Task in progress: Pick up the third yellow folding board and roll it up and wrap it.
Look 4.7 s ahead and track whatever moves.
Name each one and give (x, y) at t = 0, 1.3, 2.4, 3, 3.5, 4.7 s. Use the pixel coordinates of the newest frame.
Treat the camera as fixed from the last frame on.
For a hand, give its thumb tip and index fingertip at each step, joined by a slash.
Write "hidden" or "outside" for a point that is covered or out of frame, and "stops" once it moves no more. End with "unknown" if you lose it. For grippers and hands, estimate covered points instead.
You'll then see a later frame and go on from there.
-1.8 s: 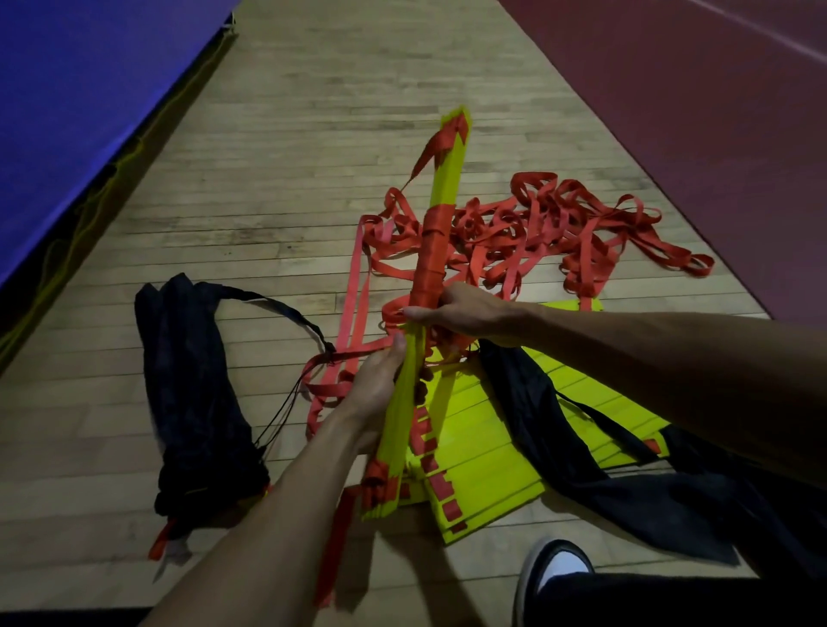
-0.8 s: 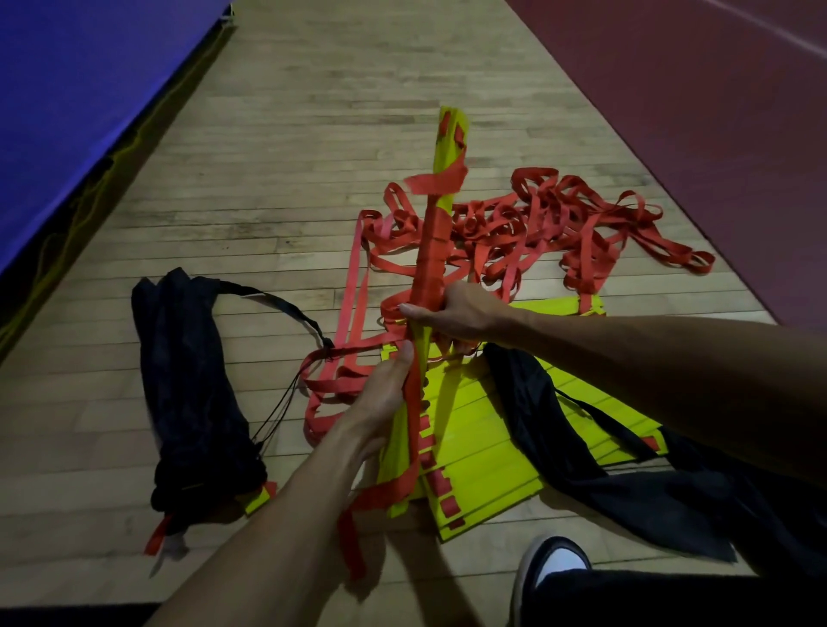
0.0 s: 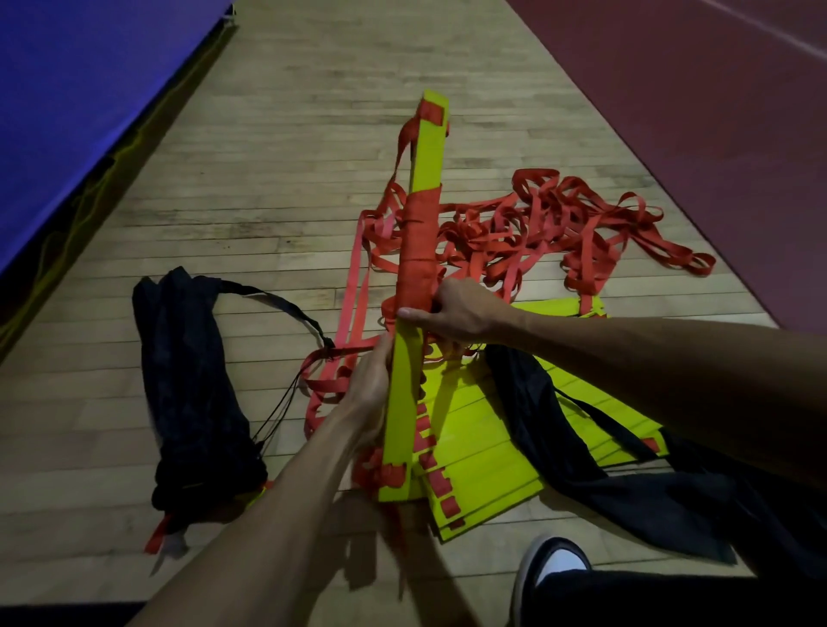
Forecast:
left hand: (393, 328)/(428, 357) (426, 340)/(402, 335) (416, 353)/(405, 335) (418, 359)/(410, 335) (423, 364)/(419, 352) (432, 359)/(422, 348)
right hand: (397, 306)/(431, 330) (389, 312)/(415, 326) (407, 314)/(416, 327) (383, 323)/(413, 344) (410, 324)/(425, 354) (399, 322)/(434, 351)

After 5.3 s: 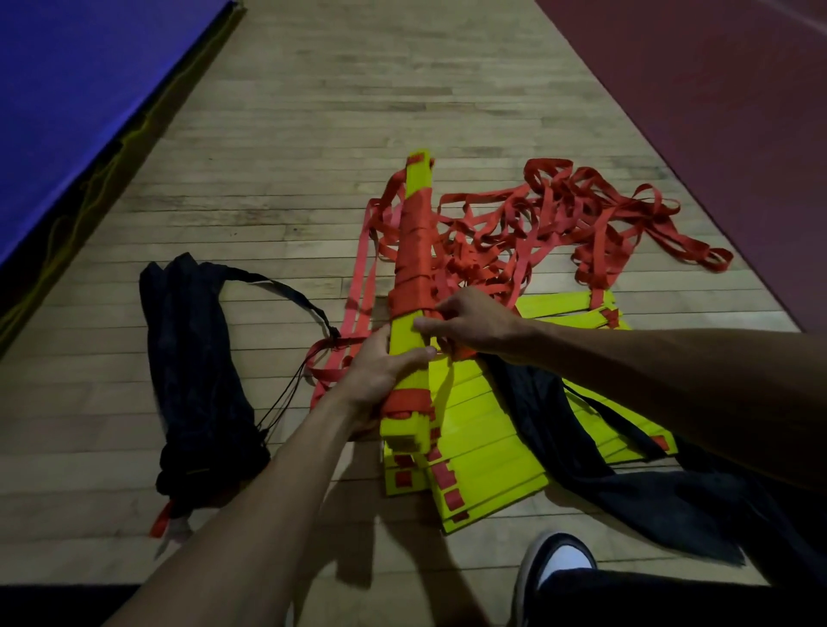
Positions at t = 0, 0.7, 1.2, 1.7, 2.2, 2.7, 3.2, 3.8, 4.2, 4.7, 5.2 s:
yellow folded slat bundle wrapped in red strap: (412, 284) (436, 262) (438, 269) (444, 247) (446, 276) (447, 263) (443, 260) (441, 277) (453, 261) (438, 266) (445, 246)
left hand: (437, 355)/(431, 330) (431, 348)/(409, 327) (425, 352)/(420, 322) (422, 333)/(424, 329) (426, 358)/(409, 334) (440, 326)/(447, 342) (421, 343)/(420, 366) (438, 363)/(436, 333) (432, 345)/(411, 328) (430, 355)/(422, 330) (429, 349)/(417, 335)
right hand: (411, 321)/(435, 344) (410, 317)/(422, 335) (403, 322)/(431, 350) (411, 311)/(418, 328) (402, 317)/(429, 344) (415, 312)/(433, 337) (398, 317)/(426, 343) (410, 326)/(430, 351) (405, 316)/(427, 342) (409, 323)/(442, 355) (409, 326)/(426, 347)

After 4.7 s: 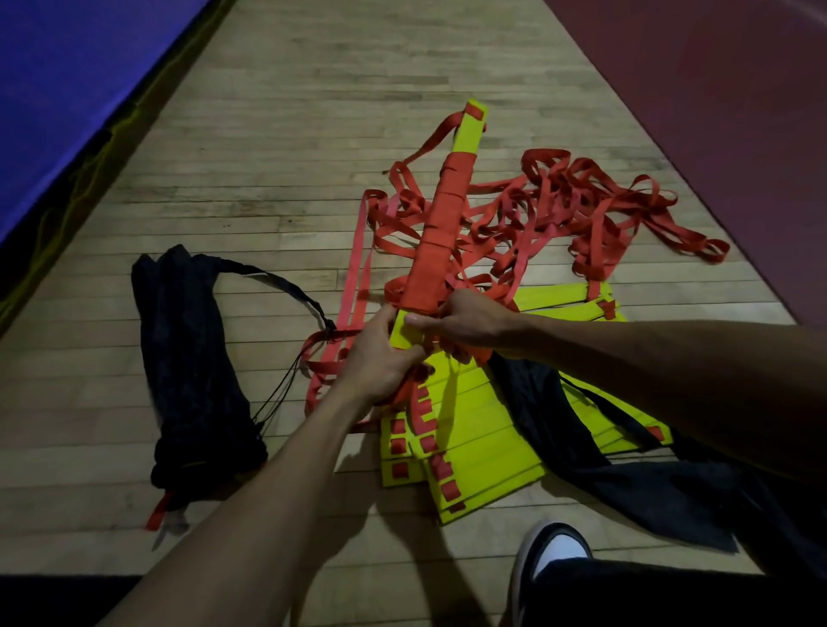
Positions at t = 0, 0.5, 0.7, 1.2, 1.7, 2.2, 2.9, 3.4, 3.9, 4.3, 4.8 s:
yellow folded slat bundle wrapped in red strap: (434, 256) (441, 235) (434, 240) (459, 246) (427, 256) (438, 274) (427, 356) (428, 393) (427, 394) (434, 398) (434, 399)
left hand: (427, 347)/(418, 322) (425, 340)/(413, 326) (432, 351)/(429, 344) (423, 350)/(411, 324) (425, 336)/(398, 316) (430, 360)/(411, 327) (422, 417)/(402, 383) (421, 467)/(409, 458) (403, 475)/(406, 464) (405, 473)/(409, 476) (409, 499)/(414, 472)
right hand: (404, 314)/(438, 346) (405, 317)/(422, 339) (410, 322)/(414, 334) (394, 319)/(420, 344) (410, 318)/(441, 341) (398, 321)/(434, 357) (392, 380)/(407, 414) (407, 431)/(427, 459) (399, 451)/(425, 479) (409, 429)/(408, 479) (399, 446)/(402, 461)

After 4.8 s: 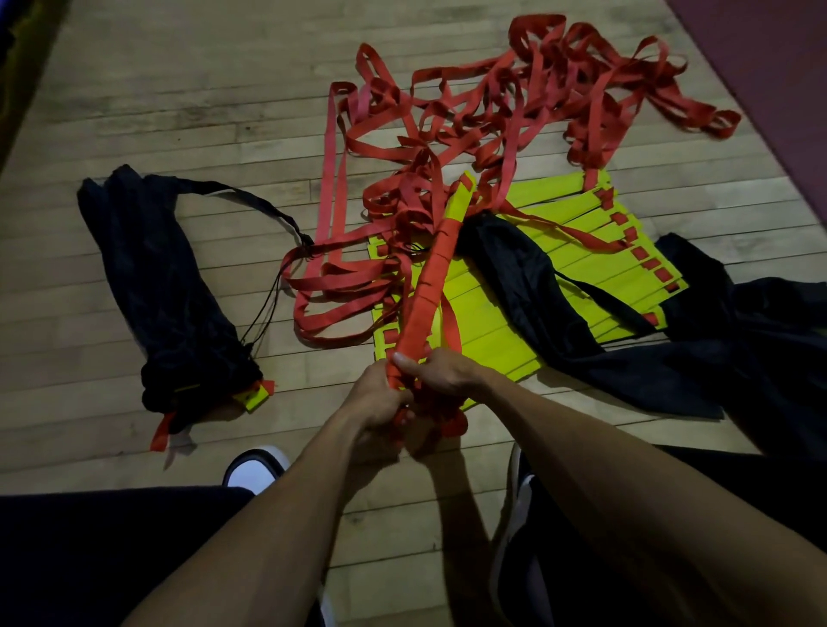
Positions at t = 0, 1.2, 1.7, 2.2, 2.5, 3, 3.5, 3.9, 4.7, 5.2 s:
yellow folded slat bundle wrapped in red strap: (425, 303) (423, 320) (424, 325) (425, 326) (419, 327) (411, 323) (404, 326) (408, 332) (406, 343) (400, 346)
left hand: (408, 399)/(411, 375) (406, 363)/(425, 376) (415, 403)/(401, 390) (416, 380)/(419, 381) (409, 402)/(402, 384) (409, 375)/(400, 380) (406, 387)/(411, 381) (405, 387)/(400, 394) (415, 382)/(406, 389) (408, 392)/(417, 385)
right hand: (393, 351)/(398, 366) (402, 355)/(411, 372) (399, 359)/(404, 365) (416, 360)/(420, 381) (403, 368)/(402, 363) (404, 349)/(410, 362) (393, 357)/(418, 374) (391, 354)/(413, 374) (394, 347)/(412, 371) (388, 352)/(422, 369)

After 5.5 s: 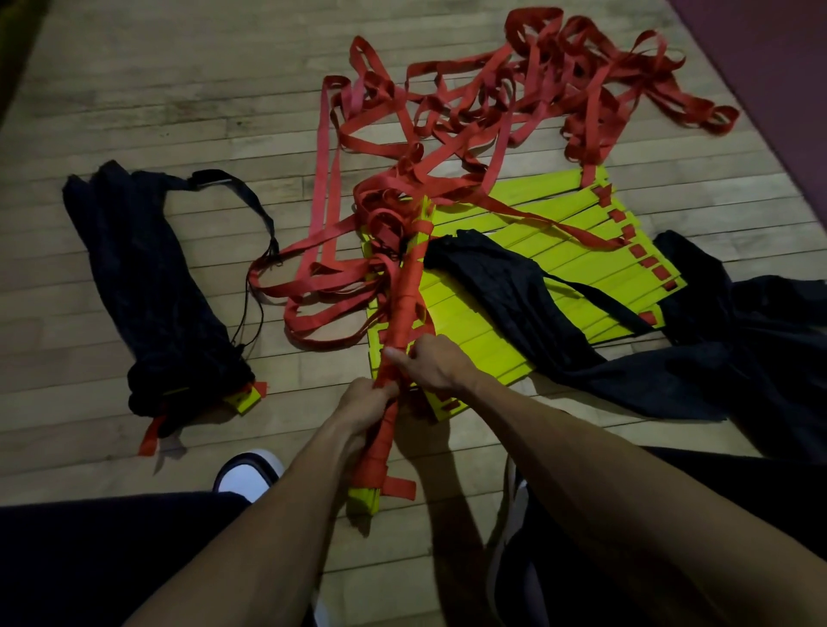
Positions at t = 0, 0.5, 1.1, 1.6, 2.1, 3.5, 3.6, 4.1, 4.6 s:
yellow folded slat bundle wrapped in red strap: (395, 346) (391, 350) (393, 361) (393, 360) (391, 360) (397, 369) (394, 369) (383, 298) (350, 287)
left hand: (399, 388)/(400, 401) (403, 390)/(406, 383) (399, 399)/(400, 390) (399, 372)/(399, 391) (401, 362)/(397, 379) (400, 383)/(402, 378) (402, 383)/(399, 372) (393, 310)/(375, 296) (398, 309)/(370, 310)
right hand: (387, 349)/(421, 367) (385, 354)/(416, 373) (385, 348)/(409, 373) (390, 342)/(422, 366) (390, 334)/(421, 361) (401, 351)/(397, 365) (406, 347)/(400, 358) (392, 303)/(409, 331) (412, 319)/(426, 320)

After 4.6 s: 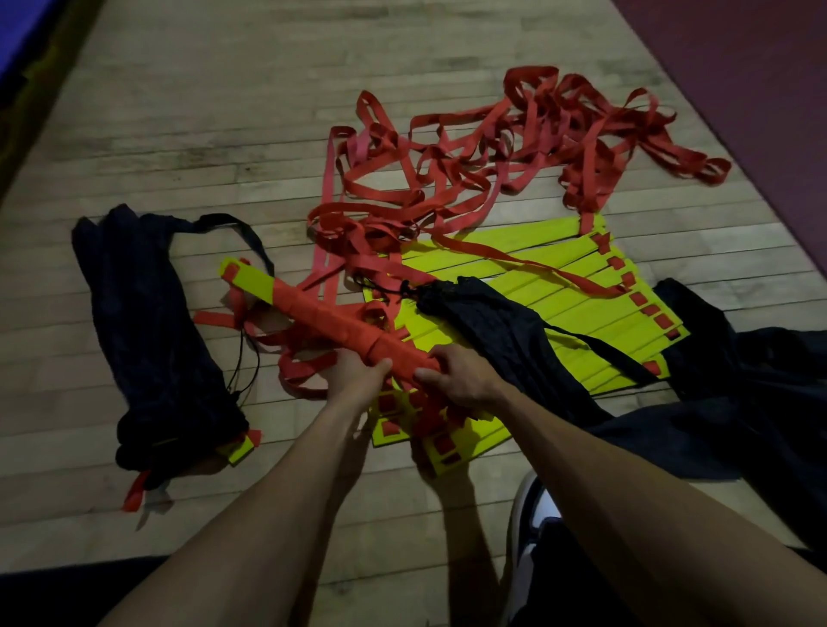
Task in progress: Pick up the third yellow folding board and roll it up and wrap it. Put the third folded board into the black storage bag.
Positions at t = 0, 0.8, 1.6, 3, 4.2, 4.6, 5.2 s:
yellow folded slat bundle wrapped in red strap: (349, 335) (333, 317) (304, 311) (302, 289) (309, 294) (311, 303) (319, 285)
black drawstring storage bag: (530, 359) (530, 359) (508, 397) (533, 403) (522, 399) (521, 407) (550, 391)
left hand: (397, 358)/(369, 357) (436, 362)/(455, 315) (381, 339)/(409, 314) (409, 302)/(433, 289) (417, 312)/(434, 303) (416, 319)/(430, 316) (444, 336)/(451, 325)
right hand: (411, 369)/(425, 370) (440, 339)/(452, 348) (439, 365)/(461, 378) (469, 377)/(473, 357) (485, 374)/(479, 366) (456, 383)/(471, 357) (464, 375)/(459, 364)

